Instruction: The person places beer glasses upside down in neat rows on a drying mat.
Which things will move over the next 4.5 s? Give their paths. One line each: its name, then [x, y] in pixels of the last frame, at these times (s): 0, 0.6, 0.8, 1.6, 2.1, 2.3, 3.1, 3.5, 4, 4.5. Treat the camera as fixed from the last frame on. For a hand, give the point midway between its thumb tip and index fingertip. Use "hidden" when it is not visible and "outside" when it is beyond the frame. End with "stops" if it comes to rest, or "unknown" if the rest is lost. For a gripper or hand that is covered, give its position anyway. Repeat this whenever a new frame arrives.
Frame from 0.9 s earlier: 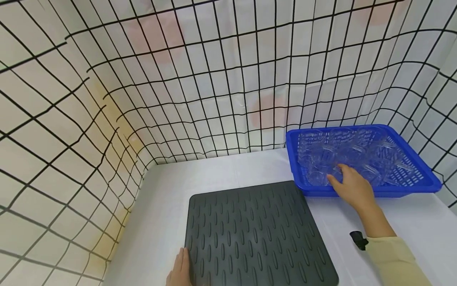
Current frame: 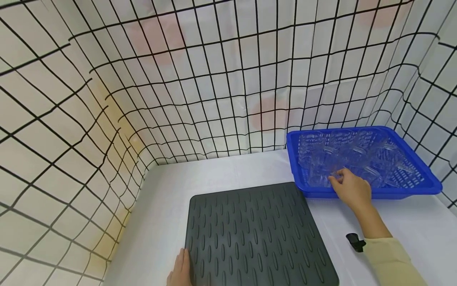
right hand: [336, 176] [335, 176] [335, 176] [339, 172] [340, 168] [340, 167] [341, 165] [340, 164] [335, 165] [335, 164]

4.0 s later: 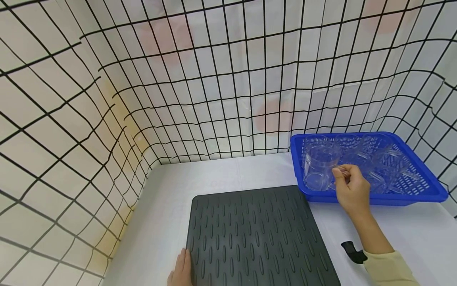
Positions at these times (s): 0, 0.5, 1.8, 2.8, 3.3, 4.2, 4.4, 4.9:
clear beer mug with handle: [319, 168] [319, 166] [302, 174] [286, 180] [278, 184] [265, 187] [262, 189] [255, 194]
right hand: [340, 169] [339, 168] [321, 173] [306, 179] [299, 183] [286, 187] [282, 188] [276, 191]

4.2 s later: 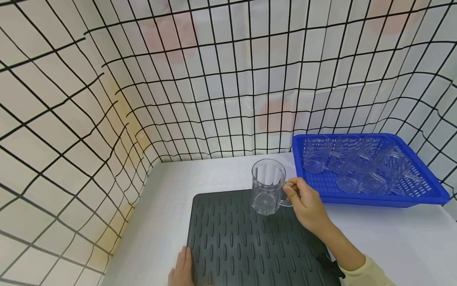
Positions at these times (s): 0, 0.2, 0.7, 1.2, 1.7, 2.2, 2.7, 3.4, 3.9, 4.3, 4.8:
clear beer mug with handle: [267, 187] [264, 188] [258, 193] [256, 195] [256, 195] [256, 196] [255, 197] [252, 207] [250, 213] [249, 222] [247, 223]
left hand: [203, 265] [202, 265] [202, 265] [206, 261] [223, 222] [234, 209] [245, 205] [253, 209] [257, 212] [258, 207] [256, 206]
right hand: [288, 187] [285, 188] [279, 191] [277, 194] [276, 194] [276, 195] [276, 197] [272, 207] [270, 214] [269, 222] [268, 228]

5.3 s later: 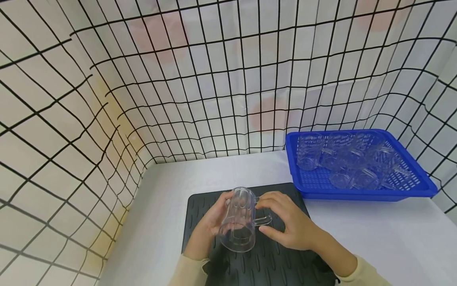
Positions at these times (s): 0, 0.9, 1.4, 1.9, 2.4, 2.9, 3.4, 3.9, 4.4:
clear beer mug with handle: [239, 220] [236, 217] [238, 224] [238, 224] [237, 221] [238, 225] [238, 228] [233, 223] [222, 213]
left hand: [245, 196] [233, 184] [236, 190] [236, 196] [239, 200] [239, 207] [238, 211] [230, 208] [218, 203]
right hand: [261, 217] [264, 192] [260, 195] [259, 197] [259, 202] [259, 212] [256, 215] [250, 212] [238, 205]

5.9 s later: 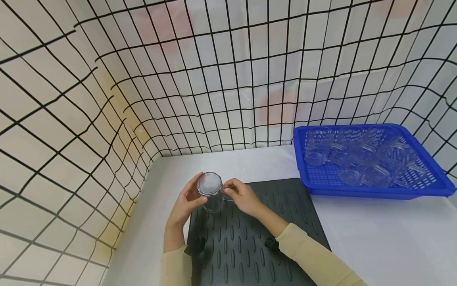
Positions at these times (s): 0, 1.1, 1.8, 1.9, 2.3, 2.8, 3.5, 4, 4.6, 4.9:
left hand: [209, 186] [205, 184] [201, 192] [201, 195] [200, 209] [207, 229] [212, 246] [213, 253] unknown
right hand: [227, 188] [226, 186] [235, 187] [239, 187] [254, 188] [278, 187] [306, 184] [325, 183] [351, 174] [368, 170]

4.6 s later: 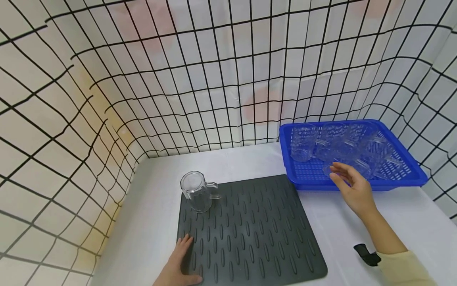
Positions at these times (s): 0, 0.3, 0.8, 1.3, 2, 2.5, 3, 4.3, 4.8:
clear beer mug with handle: [339, 158] [339, 158] [339, 158] [339, 158] [341, 159] [343, 160] [344, 160] [337, 153] [326, 158]
right hand: [334, 169] [349, 164] [365, 162] [358, 164] [355, 168] [356, 168] [357, 166] [356, 151] [345, 154]

